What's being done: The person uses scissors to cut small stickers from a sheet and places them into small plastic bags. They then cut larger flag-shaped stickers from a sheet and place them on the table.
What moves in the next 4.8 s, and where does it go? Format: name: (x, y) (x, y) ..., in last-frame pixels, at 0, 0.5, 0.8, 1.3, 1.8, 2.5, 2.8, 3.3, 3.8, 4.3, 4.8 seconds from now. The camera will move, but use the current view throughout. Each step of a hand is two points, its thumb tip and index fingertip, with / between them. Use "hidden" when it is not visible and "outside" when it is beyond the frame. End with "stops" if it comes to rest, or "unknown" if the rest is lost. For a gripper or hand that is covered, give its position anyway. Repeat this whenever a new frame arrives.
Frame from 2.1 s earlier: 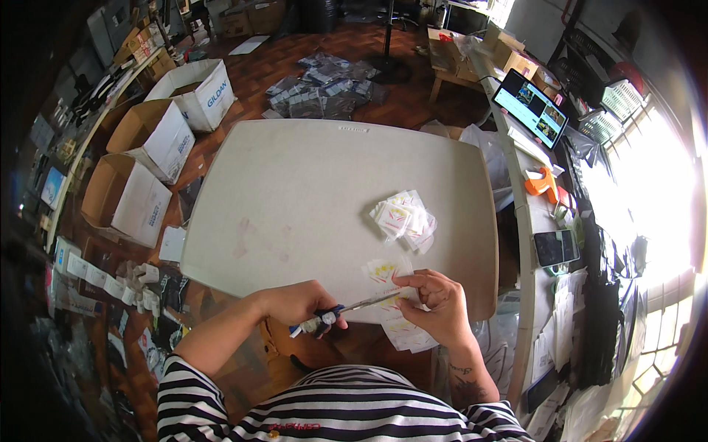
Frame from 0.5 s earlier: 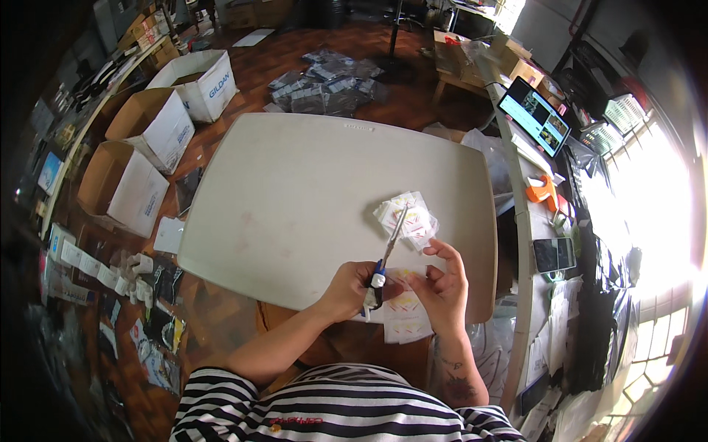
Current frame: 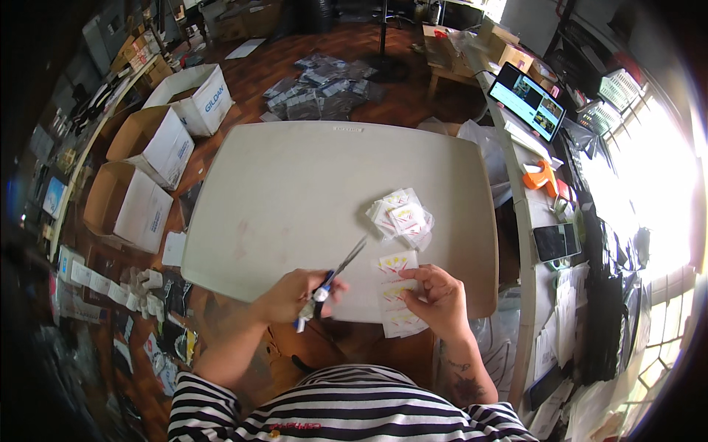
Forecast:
blue-handled scissors: (329, 281) (330, 309) (328, 309) (333, 312) (345, 311) (356, 259) (377, 253) (367, 254) (323, 304) stops
strip of small stickers: (400, 294) (398, 300) (399, 302) (397, 306) (393, 314) (422, 267) (405, 286) (398, 284) (401, 282) (392, 287) (390, 291)
left hand: (340, 306)/(345, 295) (320, 323)/(334, 319) (317, 322)/(331, 318) (326, 326)/(342, 323) (338, 326)/(349, 322) (364, 278)/(351, 276) (397, 274)/(391, 271) (386, 274)/(374, 271) (311, 323)/(324, 313) (315, 322)/(331, 313) (311, 327)/(332, 318)
right hand: (404, 297)/(402, 280) (402, 301)/(396, 279) (403, 303)/(397, 281) (404, 308)/(394, 286) (395, 311)/(386, 292) (428, 255)/(423, 222) (408, 269)/(422, 230) (393, 293)/(392, 276) (403, 296)/(401, 274) (395, 301)/(390, 278) (390, 301)/(386, 280)

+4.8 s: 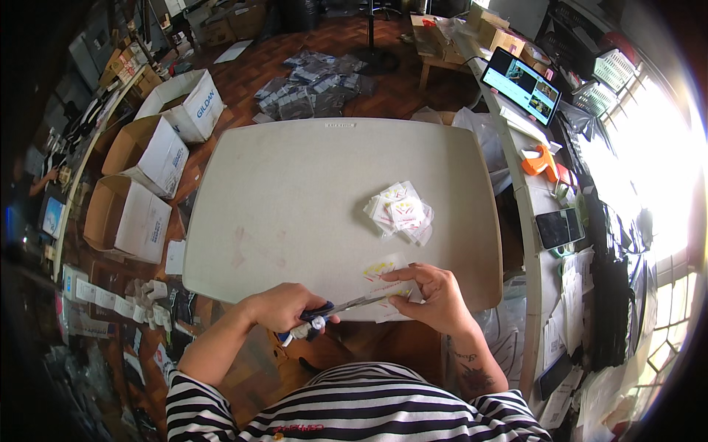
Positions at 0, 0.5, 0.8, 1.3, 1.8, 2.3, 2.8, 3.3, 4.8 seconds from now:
blue-handled scissors: (325, 312) (321, 315) (321, 313) (324, 314) (336, 316) (343, 310) (284, 239) (273, 236) (273, 236)
strip of small stickers: (391, 288) (385, 291) (386, 290) (388, 291) (380, 299) (384, 301) (395, 299) (395, 299) hidden
pile of small stickers: (398, 211) (398, 211) (398, 211) (398, 211) (398, 211) (398, 211) (397, 214) (396, 212) (419, 221)
left hand: (313, 330)/(334, 320) (310, 332)/(332, 322) (312, 329)/(330, 321) (317, 331)/(335, 320) (329, 327)/(346, 319) (338, 326)/(350, 319) (283, 256)/(268, 256) (329, 215)/(319, 209) (428, 231)/(420, 194)
right hand: (391, 300)/(385, 278) (388, 303)/(381, 280) (391, 301)/(383, 280) (389, 305)/(381, 282) (388, 306)/(380, 283) (389, 309)/(381, 286) (423, 234)/(402, 211) (418, 238)/(406, 204) (403, 326)/(398, 307)

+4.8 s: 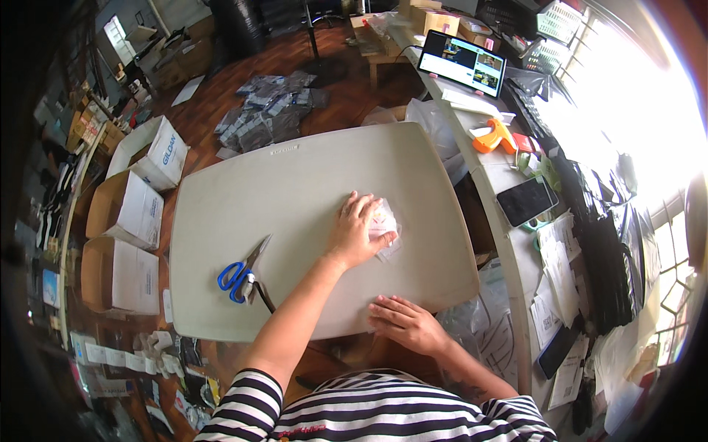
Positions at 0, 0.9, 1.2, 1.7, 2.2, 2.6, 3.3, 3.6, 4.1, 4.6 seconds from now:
blue-handled scissors: (246, 270) (246, 270) (246, 270) (246, 270) (246, 270) (246, 270) (227, 295) (220, 304) (227, 341) (311, 373)
pile of small stickers: (379, 227) (388, 204) (382, 194) (412, 198) stops
clear sheet of flag stickers: hidden hidden hidden hidden hidden (639, 327) (269, 219) (318, 222) (316, 250) (335, 275)
large blank clear film piece: hidden hidden hidden hidden hidden hidden (162, 314) (249, 225) (227, 273) (242, 291)
left hand: (391, 235)/(375, 200) (385, 211)/(380, 194) (372, 195)/(368, 179) (347, 215)/(348, 200) (240, 271)/(233, 255) (229, 292)/(217, 281) (246, 299)/(228, 282) (234, 322)/(214, 313) (240, 358)/(237, 360) (319, 389)/(317, 393)
right hand: (384, 333)/(373, 316) (389, 227)/(405, 185) (379, 214)/(401, 169) (594, 331)/(622, 326) (602, 338)/(606, 338) (662, 331)/(667, 332) (279, 158)/(268, 151) (346, 190)/(342, 183) (303, 328)/(294, 295) (325, 331)/(310, 317)

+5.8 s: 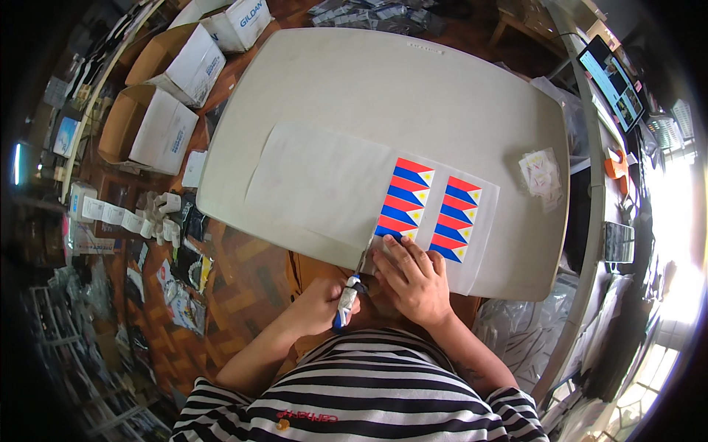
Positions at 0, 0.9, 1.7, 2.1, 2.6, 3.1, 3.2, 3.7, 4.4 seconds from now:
blue-handled scissors: (354, 283) (369, 222) (284, 313) (341, 238) (344, 316) (367, 302) (369, 303) (366, 305) (377, 288)
clear sheet of flag stickers: (429, 211) (425, 212) (424, 206) (424, 206) (421, 200) (408, 198) stops
large blank clear film piece: (319, 183) (319, 183) (289, 194) (524, 343) hidden hidden hidden hidden hidden
left hand: (356, 303)/(346, 315) (372, 240)/(365, 255) (300, 348)/(312, 333) (344, 268)/(344, 256) (342, 337)/(337, 345) (369, 327)/(367, 328) (369, 326)/(363, 326) (368, 328)/(352, 328) (381, 309)/(369, 314)
right hand: (383, 275)/(378, 254) (380, 278)/(380, 264) (303, 223)/(299, 193) (507, 371)/(523, 362) (410, 286)/(414, 255) (404, 274)/(397, 252) (405, 274)/(397, 252) (397, 281)/(394, 257) (395, 282)/(392, 260)

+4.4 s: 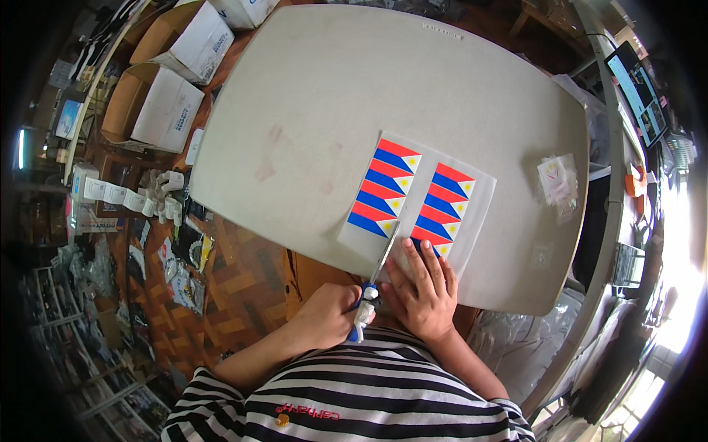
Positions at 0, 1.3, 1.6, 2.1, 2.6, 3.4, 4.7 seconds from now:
blue-handled scissors: (371, 288) (405, 207) (400, 247) (296, 261) (323, 277) (334, 283) (331, 288)
clear sheet of flag stickers: (414, 199) (438, 204) (457, 191) (472, 192) stops
narrow strip of flag stickers: hidden (384, 170) (384, 170) (369, 160) (389, 211) (389, 219) (411, 228)
left hand: (372, 311)/(360, 315) (404, 230)/(397, 247) (393, 278)/(386, 291) (305, 296)/(306, 303) (325, 305)/(329, 311) (337, 308)/(335, 318) (330, 318)/(326, 327)
right hand: (390, 283)/(389, 261) (388, 288)/(387, 268) (423, 270)/(428, 258) (364, 196)/(358, 167) (380, 239)/(359, 220) (370, 256)/(352, 232) (397, 256)/(390, 235)

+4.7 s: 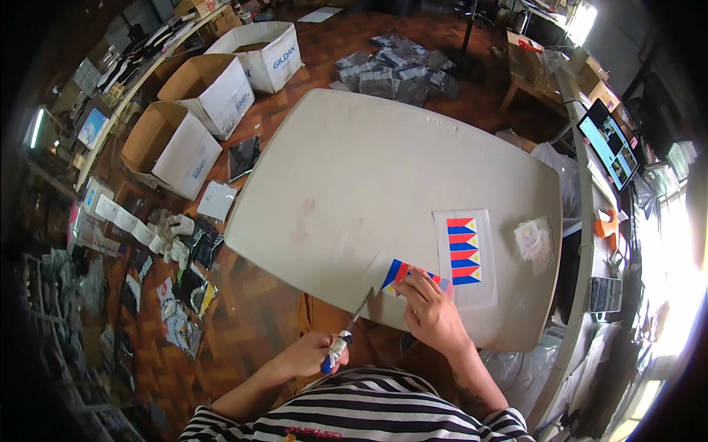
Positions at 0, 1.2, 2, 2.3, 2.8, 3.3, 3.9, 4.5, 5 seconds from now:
blue-handled scissors: (347, 331) (359, 337) (357, 338) (357, 338) (364, 296) (362, 320) (342, 311) (358, 319) (361, 318)
clear sheet of flag stickers: (465, 252) (465, 252) (465, 252) (465, 252) (465, 252) (459, 248) (420, 202) (400, 231) (402, 231)
left hand: (346, 357)/(340, 365) (355, 360)/(356, 361) (356, 362)/(354, 362) (355, 360)/(346, 367) (365, 319)/(362, 330) (358, 349)/(355, 351) (343, 332)/(343, 341) (357, 337)/(356, 344) (361, 338)/(356, 346)
right hand: (404, 305)/(399, 288) (397, 304)/(397, 287) (392, 306)/(392, 291) (392, 308)/(389, 293) (394, 308)/(391, 296) (455, 252)/(459, 231) (399, 249)/(402, 229) (397, 286)/(393, 276) (396, 293)/(388, 279)

